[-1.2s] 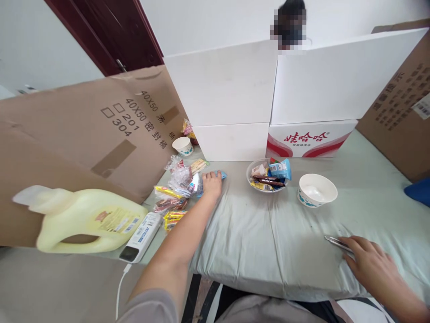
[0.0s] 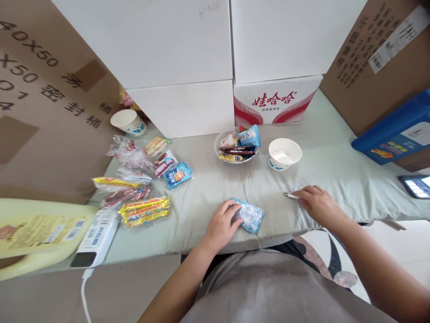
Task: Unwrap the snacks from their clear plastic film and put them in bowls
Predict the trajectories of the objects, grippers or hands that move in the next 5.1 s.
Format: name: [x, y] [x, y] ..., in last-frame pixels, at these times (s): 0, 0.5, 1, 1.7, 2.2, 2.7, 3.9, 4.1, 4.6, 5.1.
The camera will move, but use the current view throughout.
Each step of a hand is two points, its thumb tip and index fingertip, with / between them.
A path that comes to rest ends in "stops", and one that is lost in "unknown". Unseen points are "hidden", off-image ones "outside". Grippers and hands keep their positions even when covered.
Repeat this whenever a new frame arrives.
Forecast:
white pen-style cutter: [294, 196] [310, 197] stops
bunch of blue snack packets: [249, 215] [243, 202] [247, 205] [242, 206] [243, 220] [251, 216] [259, 212] [256, 213] [244, 216] [244, 215]
clear plastic film: [249, 215] [250, 202] [247, 205] [243, 205] [255, 205] [264, 218] [266, 218] [258, 220] [242, 224] [239, 219]
left hand: [240, 217]/[242, 208] [234, 207]/[232, 212] [235, 206]/[236, 210] [227, 206]/[230, 204] [234, 223]/[240, 224] [246, 233]/[242, 216] [255, 228]/[258, 208] [248, 229]/[251, 220] [217, 218]/[219, 219] [221, 199]/[213, 196]
right hand: [300, 198]/[290, 197] [269, 201]/[266, 203] [254, 211]/[250, 199] [261, 210]/[256, 211] [248, 213]/[242, 205] [269, 249]/[270, 252] [262, 257]/[255, 254] [259, 243]/[261, 243] [267, 233]/[265, 209] [267, 236]/[264, 211]

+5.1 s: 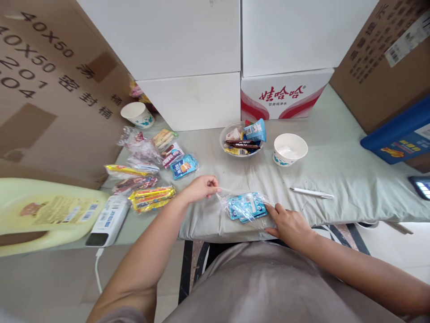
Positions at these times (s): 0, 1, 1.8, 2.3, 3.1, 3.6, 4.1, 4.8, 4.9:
bunch of blue snack packets: [247, 207] [252, 201] [254, 199] [254, 199] [259, 192] [250, 173] [239, 132] [235, 130] [235, 130]
clear plastic film: [241, 210] [257, 213] [254, 213] [248, 211] [247, 208] [247, 209] [245, 201] [245, 210] [245, 210]
left hand: [224, 190]/[217, 188] [246, 213]/[248, 215] [249, 210]/[244, 188] [241, 199]/[245, 195] [256, 206]/[261, 193] [241, 176]/[244, 169] [238, 132]/[234, 127] [254, 189]/[258, 177] [251, 188]/[254, 174]
right hand: [268, 229]/[267, 205] [273, 197]/[275, 187] [270, 212]/[268, 184] [261, 216]/[262, 188] [261, 216]/[266, 185] [262, 212]/[272, 181] [262, 212]/[269, 182] [260, 226]/[258, 198] [264, 230]/[262, 203]

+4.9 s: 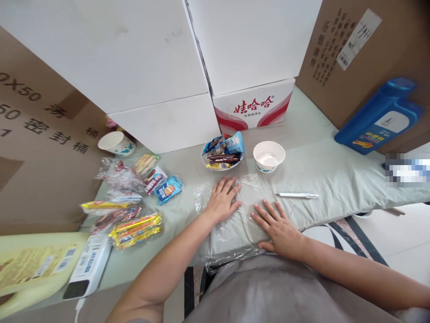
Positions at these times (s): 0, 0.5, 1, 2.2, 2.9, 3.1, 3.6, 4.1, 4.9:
clear plastic film: [235, 224] [235, 222] [250, 225] [232, 212] [225, 217] [226, 218] [234, 216] [234, 223] [233, 216]
left hand: [239, 201]/[240, 185] [221, 198]/[216, 182] [218, 251]/[220, 246] [201, 223]/[199, 224] [199, 228]/[196, 215] [236, 224]/[238, 209] [230, 228]/[225, 207] [209, 258]/[215, 252] [217, 221]/[215, 213]
right hand: [256, 243]/[251, 215] [246, 209]/[248, 184] [261, 196]/[259, 186] [265, 211]/[264, 209] [253, 198]/[252, 187] [255, 196]/[253, 186] [245, 226]/[238, 201] [271, 238]/[264, 226] [250, 224]/[247, 205]

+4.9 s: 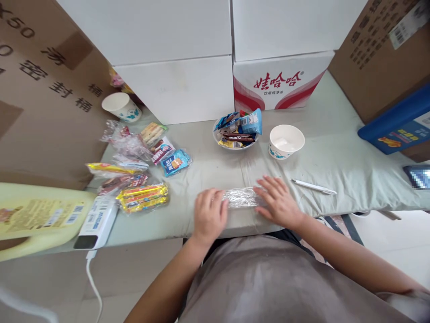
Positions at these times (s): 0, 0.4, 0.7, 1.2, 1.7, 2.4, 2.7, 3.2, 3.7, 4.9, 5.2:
white pen-style cutter: [314, 187] [314, 187] [314, 187] [314, 187] [314, 187] [314, 187] [314, 187] [314, 187] [314, 187] [305, 185] [299, 185]
clear plastic film: [241, 197] [247, 204] [265, 216] [240, 199] [236, 201] [245, 202] [240, 199] [242, 194] [244, 188] hidden hidden
bunch of blue snack packets: [175, 162] [175, 162] [175, 162] [175, 162] [175, 162] [175, 162] [175, 162] [175, 162] [175, 162] [181, 157] [229, 182]
clear plastic film: [175, 162] [175, 162] [175, 162] [175, 162] [175, 162] [175, 162] [175, 162] [175, 162] [175, 162] [181, 157] [229, 182]
left hand: [224, 200]/[223, 192] [222, 202]/[220, 192] [245, 198]/[245, 187] [246, 225]/[247, 206] [234, 207]/[236, 199] [237, 205]/[246, 195] [235, 202]/[241, 187] [240, 203]/[238, 195] [225, 197]/[228, 197] [184, 165]/[178, 156] [222, 176]/[224, 170]
right hand: [257, 207]/[256, 188] [279, 222]/[272, 207] [293, 238]/[282, 236] [253, 199]/[243, 195] [230, 188]/[227, 180] [251, 227]/[242, 222] [244, 204]/[240, 202] [245, 181]/[248, 181] [249, 189]/[245, 190] [304, 184]/[302, 179] [302, 188]/[297, 185]

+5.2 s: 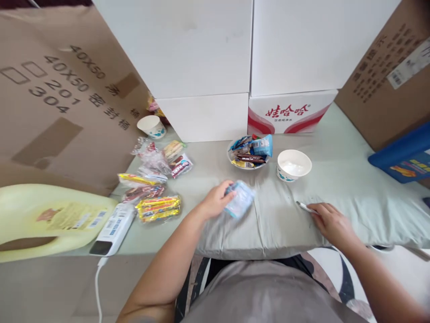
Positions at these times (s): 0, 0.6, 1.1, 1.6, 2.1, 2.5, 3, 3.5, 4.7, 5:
white pen-style cutter: [309, 208] [276, 209] [315, 212] stops
bunch of blue snack packets: [239, 199] [254, 213] [258, 208] [250, 210] [252, 210] [255, 211] [253, 213] [255, 213] [248, 145] [252, 153]
clear plastic film: [239, 199] [254, 213] [258, 208] [233, 205] [241, 210] [247, 212] [249, 230] [256, 233] [246, 221] [247, 221]
left hand: [233, 193]/[236, 187] [251, 201]/[252, 200] [257, 206]/[259, 207] [203, 203]/[202, 203] [235, 217]/[238, 211] [243, 206]/[243, 201] [245, 253]/[249, 255] [247, 224]/[248, 204] [243, 150]/[248, 143] [247, 156]/[253, 143]
right hand: [312, 212]/[307, 208] [287, 215]/[276, 210] [282, 213]/[277, 206] [264, 217]/[258, 210] [275, 219]/[268, 221] [273, 207]/[269, 197] [282, 257]/[285, 262] [268, 226]/[266, 213] [258, 214]/[253, 200] [258, 213]/[253, 202]

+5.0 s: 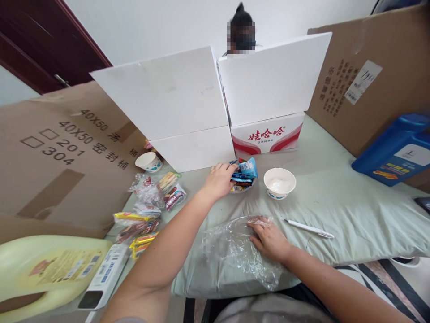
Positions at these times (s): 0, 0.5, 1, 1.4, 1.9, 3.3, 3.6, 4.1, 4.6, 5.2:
bunch of blue snack packets: [241, 175] [234, 169] stops
clear plastic film: [241, 249] [238, 248] [237, 254] [236, 252] [236, 248] [244, 242] [244, 250] [241, 258] [240, 260] [241, 253]
single blue snack packet: hidden [234, 203] [237, 205] [229, 187] [237, 169] hidden hidden hidden hidden hidden
left hand: [233, 180]/[238, 168] [225, 225]/[219, 216] [233, 204]/[230, 196] [221, 189]/[223, 187] [229, 174]/[235, 170] [214, 281]/[223, 280] [214, 287]/[219, 286] [209, 252]/[210, 255] [204, 249]/[205, 243] [227, 267]/[220, 240]
right hand: [252, 237]/[246, 225] [247, 243]/[245, 218] [249, 248]/[243, 230] [249, 246]/[243, 231] [249, 246]/[243, 231] [286, 277]/[271, 247] [293, 278]/[280, 276] [279, 240]/[274, 232] [275, 239]/[273, 227] [261, 269]/[258, 231]

